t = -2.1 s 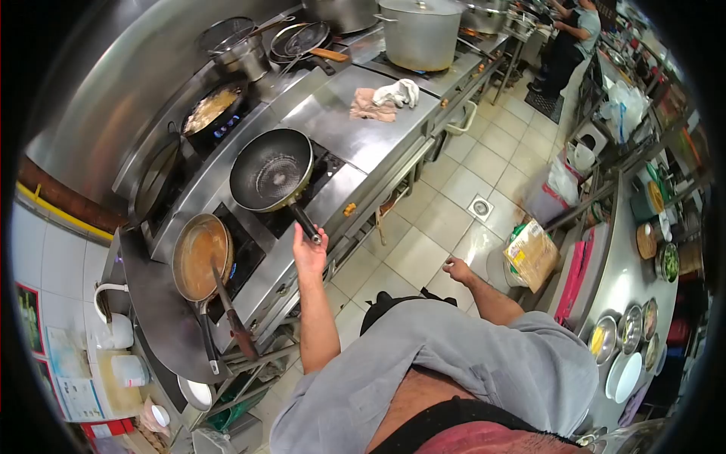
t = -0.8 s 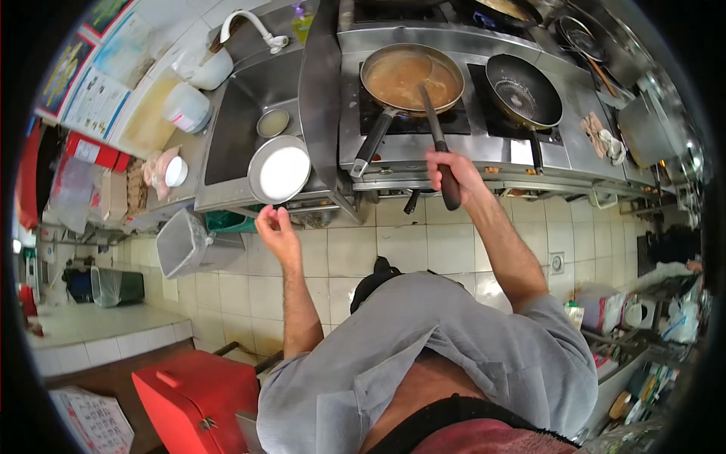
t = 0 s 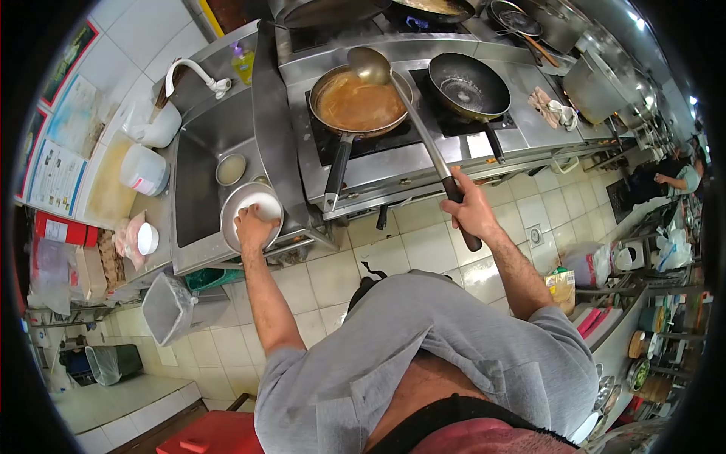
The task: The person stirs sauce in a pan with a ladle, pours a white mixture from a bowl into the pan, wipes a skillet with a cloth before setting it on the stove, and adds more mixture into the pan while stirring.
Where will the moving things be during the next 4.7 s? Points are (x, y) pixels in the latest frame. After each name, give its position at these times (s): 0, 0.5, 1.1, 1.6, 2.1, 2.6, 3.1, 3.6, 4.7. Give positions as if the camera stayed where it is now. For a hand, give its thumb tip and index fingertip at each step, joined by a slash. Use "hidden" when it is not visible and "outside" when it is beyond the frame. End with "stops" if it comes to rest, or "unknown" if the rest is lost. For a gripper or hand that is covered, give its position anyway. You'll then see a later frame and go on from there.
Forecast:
black skillet: (468, 86) (468, 86) (468, 86) (468, 86) (468, 86) (472, 86) (506, 124) (508, 121) (493, 92)
long metal ladle with wooden handle: (427, 138) (437, 134) (412, 137) (400, 136) stops
pink cloth: (543, 107) (543, 107) (543, 107) (543, 107) (540, 99) (526, 125) (494, 75) (510, 98) (554, 130)
left hand: (276, 222)/(254, 203) (274, 223)/(259, 208) (262, 215)/(245, 206) (251, 272)/(248, 276) (438, 226)/(432, 230) (505, 125)/(502, 129) (513, 182)/(506, 177) (517, 186)/(510, 183) (507, 146)/(500, 143)
right hand: (447, 201)/(452, 170) (463, 187)/(458, 166) (429, 188)/(434, 163) (528, 114)/(529, 114) (538, 105)/(540, 99) (524, 117)/(523, 108) (499, 86)/(493, 73) (510, 90)/(509, 86) (553, 117)/(548, 119)

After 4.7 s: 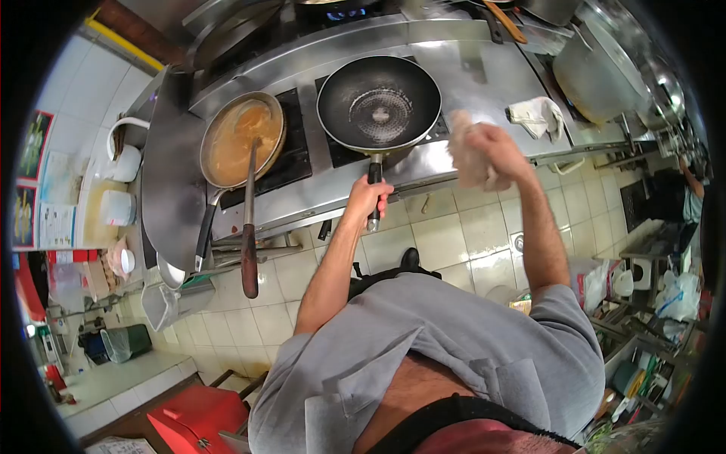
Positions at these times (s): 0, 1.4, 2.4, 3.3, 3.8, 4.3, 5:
black skillet: (379, 106) (353, 98) stops
long metal ladle with wooden handle: (250, 193) (278, 181) (247, 208) (242, 211) (233, 217) (234, 214) (226, 217)
metal bowl of white mixture: (171, 272) (171, 272) (171, 272) (137, 233) (122, 157) (156, 138) (162, 142)
pink cloth: (474, 155) (465, 121) stops
left hand: (390, 186)/(383, 181) (188, 260)/(174, 249) (187, 267)/(186, 255) (135, 253)/(135, 239) (120, 175)/(127, 165) (148, 151)/(155, 142) (153, 147)/(152, 133)
right hand: (470, 136)/(467, 138) (265, 256)/(269, 240) (218, 268)/(226, 256) (209, 274)/(221, 254) (195, 272)/(213, 249) (201, 259)/(213, 250) (190, 275)/(210, 251)

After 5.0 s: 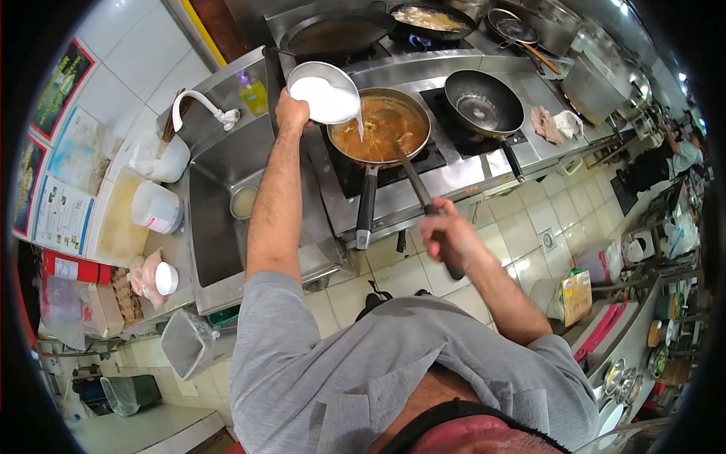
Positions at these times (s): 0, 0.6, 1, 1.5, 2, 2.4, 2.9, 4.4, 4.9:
long metal ladle with wooden handle: (414, 179) (416, 170) (414, 166) (413, 180) (408, 180) (419, 174) (433, 154) (416, 159) (418, 171)
metal bowl of white mixture: (323, 93) (326, 91) (325, 93) (326, 88) (322, 86) (313, 81) (315, 81) (317, 84) (323, 88)
right hand: (423, 221)/(429, 201) (432, 210)/(436, 188) (428, 206)/(434, 185) (409, 233)/(423, 202) (412, 224)/(422, 199) (435, 239)/(439, 202) (466, 216)/(464, 179) (441, 217)/(442, 181) (425, 220)/(431, 193)

